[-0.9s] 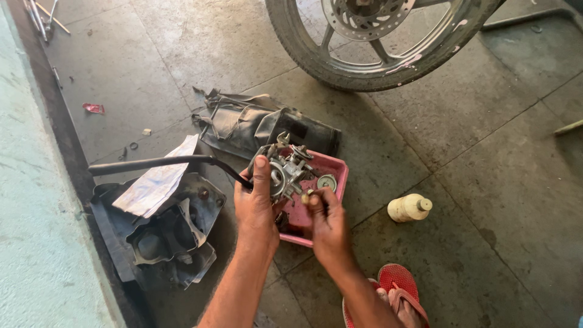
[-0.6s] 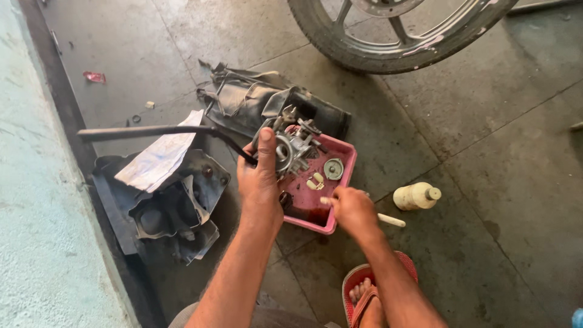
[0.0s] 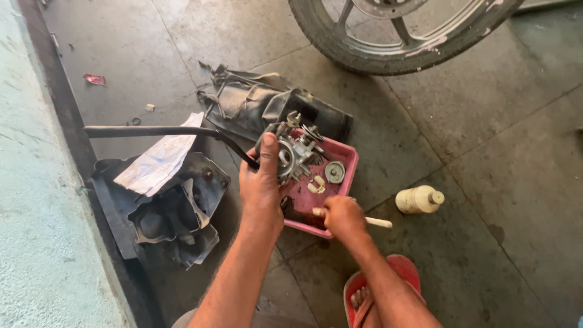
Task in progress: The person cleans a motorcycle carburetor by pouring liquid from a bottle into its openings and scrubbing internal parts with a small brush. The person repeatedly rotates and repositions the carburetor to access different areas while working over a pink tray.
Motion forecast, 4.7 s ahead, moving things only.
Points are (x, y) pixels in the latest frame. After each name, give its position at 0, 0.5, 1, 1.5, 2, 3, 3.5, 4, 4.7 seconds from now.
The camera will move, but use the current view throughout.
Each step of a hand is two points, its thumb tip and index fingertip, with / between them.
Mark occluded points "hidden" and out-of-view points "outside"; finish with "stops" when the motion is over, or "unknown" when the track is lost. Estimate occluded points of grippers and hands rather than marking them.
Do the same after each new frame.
metal carburetor with black hose: (293, 153) (291, 154) (300, 157) (302, 157) (305, 157) (299, 154) (287, 153) (284, 155) (294, 161)
small cream-handled brush: (321, 212) (309, 183) (307, 187) (318, 211) (310, 193) (303, 178) (306, 182) (314, 162) (327, 164)
left hand: (267, 138)/(273, 144) (253, 140)/(279, 141) (266, 144)/(285, 141) (277, 151)/(280, 137) (278, 151)/(280, 140) (263, 143)/(294, 142) (247, 143)/(288, 141) (242, 145)/(287, 147) (278, 148)/(275, 145)
right hand: (319, 210)/(324, 210) (314, 188)/(315, 189) (309, 191)/(307, 195) (308, 188)/(306, 195) (311, 190)/(309, 195) (308, 180)/(303, 180) (311, 186)/(309, 186) (316, 166)/(313, 171) (336, 168)/(338, 166)

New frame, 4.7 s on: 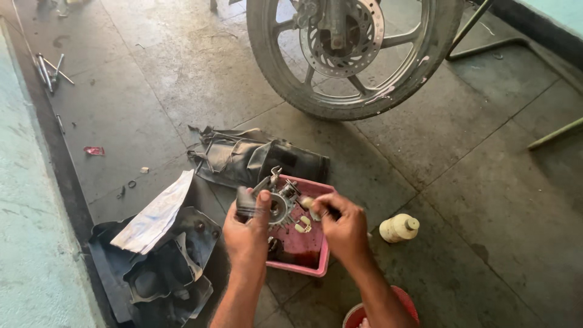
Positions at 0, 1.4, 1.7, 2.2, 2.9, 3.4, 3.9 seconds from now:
metal carburetor with black hose: (278, 204) (280, 210) (282, 205) (279, 203) (291, 213) (287, 209) (264, 203)
small cream-handled brush: (309, 203) (370, 221) (376, 243) (364, 258) (389, 209) (379, 207) (375, 255)
left hand: (262, 194)/(260, 192) (277, 201)/(254, 193) (276, 200)/(257, 191) (267, 200)/(263, 181) (278, 198)/(284, 191) (277, 197)/(277, 188) (238, 188)/(254, 186)
right hand: (317, 206)/(318, 205) (309, 217)/(310, 214) (314, 214)/(319, 214) (311, 240)/(318, 242) (310, 199)/(315, 194) (312, 205)/(316, 199) (325, 224)/(325, 221)

